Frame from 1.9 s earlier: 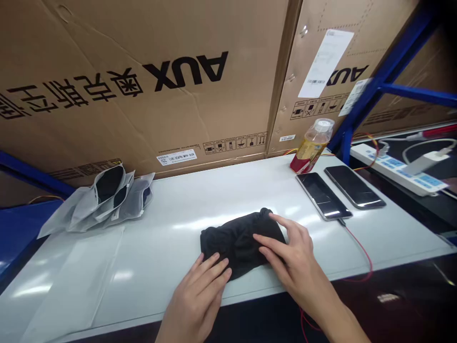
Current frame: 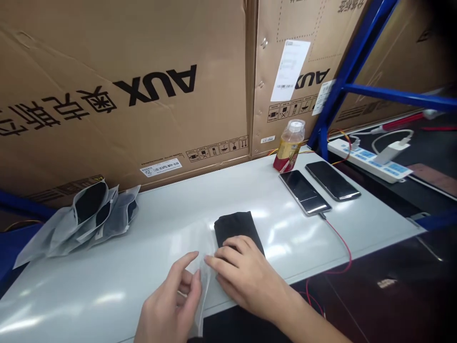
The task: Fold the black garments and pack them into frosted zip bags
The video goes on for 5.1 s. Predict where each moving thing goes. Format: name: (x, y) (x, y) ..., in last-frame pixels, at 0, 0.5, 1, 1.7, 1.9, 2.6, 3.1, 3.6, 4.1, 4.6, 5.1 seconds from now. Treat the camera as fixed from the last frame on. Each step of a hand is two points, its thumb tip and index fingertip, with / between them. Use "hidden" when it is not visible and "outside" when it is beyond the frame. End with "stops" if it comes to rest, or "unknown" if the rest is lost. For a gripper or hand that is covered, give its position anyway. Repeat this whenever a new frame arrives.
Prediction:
black balaclava garment: (238, 238) (238, 240) (267, 255) (241, 256) (237, 264) (221, 292) (210, 286) (206, 288) (209, 285) (209, 275) (191, 253)
frosted zip bag: (189, 272) (184, 266) (207, 268) (208, 277) (212, 292) (208, 290) (207, 289) (206, 288) (211, 285) (210, 273) (194, 255)
left hand: (198, 279)/(198, 262) (194, 265)/(204, 249) (222, 266)/(233, 244) (216, 275)/(224, 248) (222, 281)/(222, 246) (215, 279)/(215, 244) (216, 283)/(214, 246) (219, 286)/(220, 244) (223, 223)/(224, 229) (205, 210)/(209, 217) (218, 245)/(209, 222)
right hand: (221, 273)/(208, 263) (225, 299)/(221, 235) (272, 271)/(254, 241) (234, 296)/(208, 260) (246, 296)/(214, 285) (232, 313)/(215, 299) (227, 289)/(204, 274) (234, 272)/(221, 272) (232, 225)/(231, 232) (229, 243)/(239, 262) (228, 286)/(216, 254)

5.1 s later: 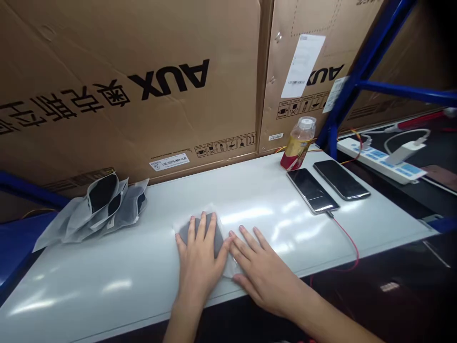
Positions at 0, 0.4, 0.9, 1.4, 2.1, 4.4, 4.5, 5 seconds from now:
black balaclava garment: (201, 244) (189, 248) (1, 187) (35, 199) (79, 215) (90, 231) (157, 242) (178, 245)
frosted zip bag: (204, 246) (191, 250) (2, 191) (70, 215) (73, 218) (90, 226) (157, 242) (178, 247)
black balaclava garment: (102, 191) (102, 191) (102, 191) (102, 191) (102, 191) (149, 206) (193, 227) (207, 229)
frosted zip bag with label: (82, 212) (82, 212) (82, 212) (82, 212) (82, 212) (140, 206) (182, 227) (202, 238)
left hand: (226, 239)/(217, 216) (207, 247)/(198, 222) (25, 188)/(8, 177) (88, 191)/(83, 184) (235, 258)/(235, 229) (128, 258)/(128, 236) (171, 272)/(188, 252) (188, 267)/(181, 237)
right hand: (235, 277)/(225, 246) (241, 279)/(227, 259) (240, 274)/(227, 258) (244, 272)/(228, 261) (247, 255)/(244, 225) stops

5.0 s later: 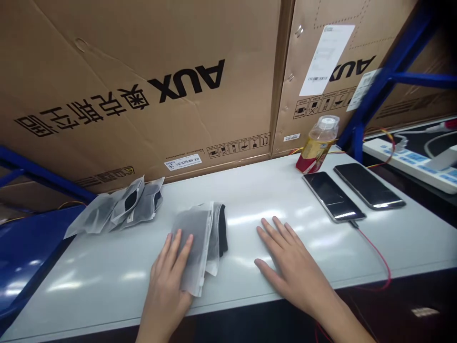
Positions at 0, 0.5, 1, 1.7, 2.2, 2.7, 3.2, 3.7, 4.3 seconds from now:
black balaclava garment: (189, 246) (199, 235) (150, 254) (133, 258) stops
frosted zip bag: (189, 248) (199, 237) (150, 254) (132, 261) stops
black balaclava garment: (218, 231) (226, 222) (212, 232) (222, 225) (254, 227) (262, 235) (267, 236) (267, 252) (274, 241)
frosted zip bag with label: (213, 240) (221, 232) (205, 234) (208, 228) (185, 231) (179, 243) stops
left hand: (198, 267)/(192, 237) (203, 253)/(208, 226) (147, 277)/(157, 245) (218, 258)/(209, 224) (197, 262)/(185, 235) (230, 263)/(232, 242) (205, 269)/(212, 264) (221, 288)/(227, 297) (256, 256)/(240, 209)
right hand: (258, 259)/(257, 228) (258, 259)/(252, 233) (236, 251)/(227, 228) (233, 226)/(232, 198) (260, 260)/(245, 240) (323, 218)/(327, 198) (356, 221)/(349, 200) (315, 266)/(303, 254) (284, 224)/(270, 214)

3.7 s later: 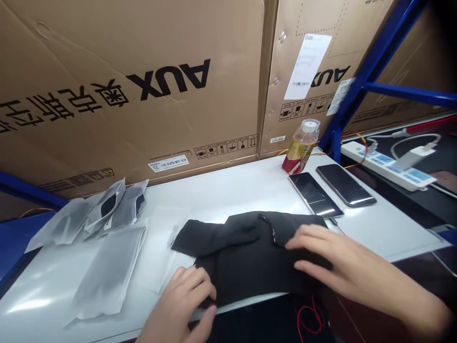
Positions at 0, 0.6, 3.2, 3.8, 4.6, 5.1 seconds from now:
black balaclava garment: (112, 268) (112, 268) (175, 276) (183, 273) (182, 274) (161, 304)
frosted zip bag: (111, 271) (111, 271) (176, 273) (184, 274) (182, 273) (157, 311)
black balaclava garment: (253, 255) (260, 244) (270, 253) stops
left hand: (207, 296)/(214, 305) (245, 259)/(229, 212) unknown
right hand: (299, 266)/(289, 255) (270, 226)/(257, 216) (222, 265)/(210, 252) (216, 279)/(211, 276) (179, 325)/(189, 327) (201, 286)/(204, 296)

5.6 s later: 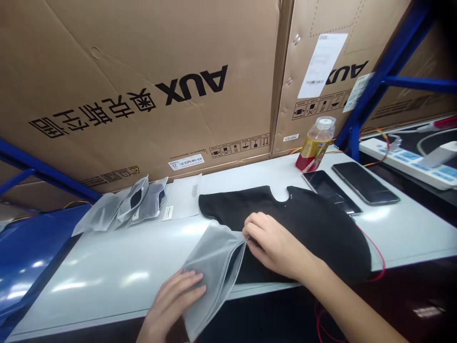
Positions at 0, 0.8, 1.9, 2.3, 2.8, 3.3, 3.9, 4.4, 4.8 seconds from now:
black balaclava garment: (208, 272) (228, 270) (285, 227) (283, 228) (278, 232) (283, 237) (276, 239) (281, 242) (281, 242)
frosted zip bag: (210, 273) (190, 264) (131, 262) stops
zip bag with navy garment: (151, 201) (151, 201) (151, 201) (151, 201) (151, 201) (151, 201) (151, 201) (155, 198) (133, 189)
left hand: outside/(206, 287) (191, 284)/(195, 255) (253, 262)/(259, 248) (222, 210)/(228, 209) (234, 269)/(251, 268) (249, 276)/(253, 262) (251, 278)/(247, 233) (161, 208)/(154, 209) (122, 189)/(114, 194)
right hand: (252, 241)/(249, 247) (246, 238)/(233, 236) (306, 215)/(298, 194) (337, 195)/(337, 185) (320, 248)/(307, 226) (319, 227)/(333, 228) (300, 259)/(289, 223) (301, 260)/(293, 220) (302, 257)/(293, 221)

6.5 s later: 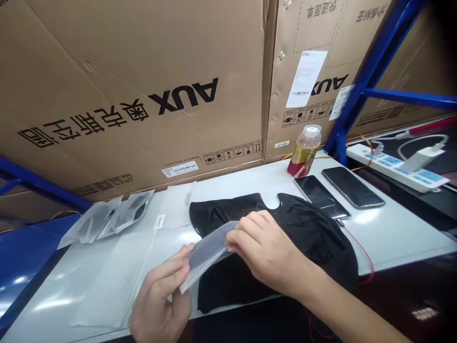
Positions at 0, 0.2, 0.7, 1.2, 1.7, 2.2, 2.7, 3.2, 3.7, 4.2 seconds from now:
zip bag with navy garment: (209, 251) (202, 257) (179, 262) (204, 253) (208, 264) (210, 257) (204, 252) (206, 255) (208, 268) (202, 257)
left hand: (181, 269)/(191, 272) (170, 275)/(174, 279) (139, 253)/(133, 263) (177, 267)/(178, 262) (211, 278)/(199, 243) (207, 273)/(200, 245) (180, 261)/(191, 255) (186, 265)/(194, 256) (191, 294)/(203, 256) (176, 246)/(179, 245)
right hand: (230, 242)/(231, 247) (247, 229)/(245, 234) (257, 229)/(255, 233) (244, 244)/(238, 246) (242, 252)/(233, 258) (245, 247)/(228, 239) (253, 234)/(248, 235) (249, 239)/(235, 242) (243, 257)/(231, 266) (245, 272)/(234, 275)

